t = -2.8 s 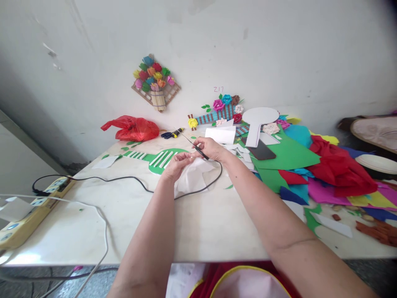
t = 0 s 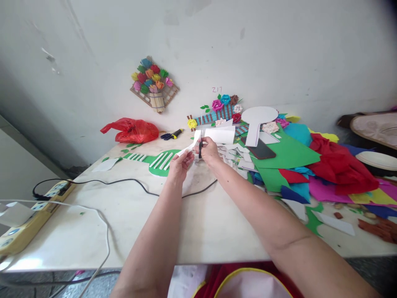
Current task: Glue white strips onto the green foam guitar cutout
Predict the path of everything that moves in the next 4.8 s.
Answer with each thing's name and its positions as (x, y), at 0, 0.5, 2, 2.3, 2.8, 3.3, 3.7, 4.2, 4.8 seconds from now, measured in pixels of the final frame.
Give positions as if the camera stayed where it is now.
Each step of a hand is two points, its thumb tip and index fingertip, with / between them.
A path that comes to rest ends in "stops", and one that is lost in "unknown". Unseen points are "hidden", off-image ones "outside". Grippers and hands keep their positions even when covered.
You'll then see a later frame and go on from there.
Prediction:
black-handled scissors: (201, 142) (200, 141) (197, 154) stops
thin white paper sheet: (190, 146) (187, 146) (181, 149) (181, 149) (182, 149) (182, 149) (182, 149) (180, 149) (176, 147)
left hand: (188, 152)/(188, 151) (183, 151)/(184, 150) (184, 151)/(185, 150) (184, 152)/(186, 151) (185, 152)/(186, 151) (185, 151)/(185, 150) (184, 151)/(184, 150) (181, 153)/(180, 152) (183, 152)/(179, 147)
right hand: (194, 146)/(199, 141) (191, 144)/(197, 143) (194, 158)/(201, 161) stops

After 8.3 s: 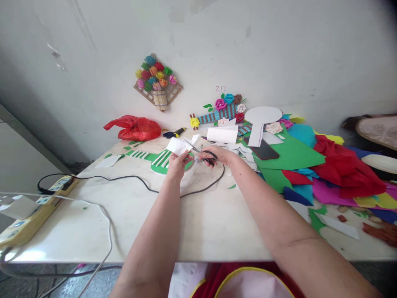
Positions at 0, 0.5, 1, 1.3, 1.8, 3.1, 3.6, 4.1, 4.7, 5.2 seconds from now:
right hand: (197, 155)/(201, 160) (197, 155)/(202, 160) (197, 158)/(204, 161) (196, 157)/(202, 161) (196, 156)/(201, 160) (201, 156)/(204, 163) (205, 158)/(208, 164) (202, 156)/(204, 164) (201, 156)/(203, 164) (198, 159)/(201, 165)

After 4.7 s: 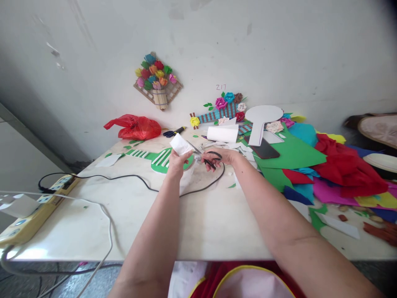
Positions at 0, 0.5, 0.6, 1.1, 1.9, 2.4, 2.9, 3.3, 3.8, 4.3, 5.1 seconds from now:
black-handled scissors: (201, 154) (199, 155) (199, 155) (209, 154) (208, 143) (211, 141) (216, 133) (215, 132) (216, 132) (218, 131) hidden
thin white paper sheet: (181, 145) (179, 144) (180, 144) (175, 147) (206, 156) (206, 153) (209, 145) (206, 146) (207, 146) (208, 146) (198, 150)
left hand: (192, 151)/(186, 147) (193, 152)/(184, 146) (193, 152)/(184, 146) (187, 151)/(178, 147) (205, 168)/(203, 157) (200, 161)/(197, 144) (199, 153)/(201, 152) (204, 157)/(203, 161) (205, 159)/(202, 163) (204, 158)/(205, 156) (189, 148)/(189, 154)
right hand: (201, 156)/(203, 163) (198, 158)/(201, 164) (198, 159)/(201, 165) (211, 157)/(213, 162) (203, 152)/(204, 143) (204, 146)/(207, 138) (208, 136)/(212, 130) stops

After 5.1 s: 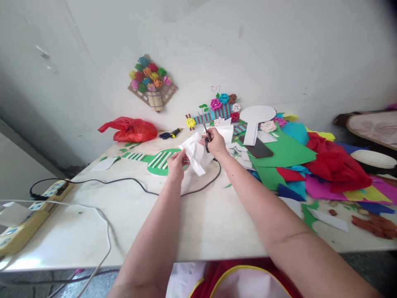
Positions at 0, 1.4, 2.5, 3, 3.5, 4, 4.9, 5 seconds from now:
black-handled scissors: hidden (193, 146) (193, 146) (198, 152) (199, 156) (197, 156) stops
thin white paper sheet: (194, 151) (187, 154) (185, 150) (179, 149) (175, 147) (179, 147) stops
left hand: (185, 149)/(185, 155) (181, 149)/(181, 153) (181, 150)/(181, 154) (174, 149)/(174, 152) (174, 149)/(173, 152) (179, 150)/(177, 153) stops

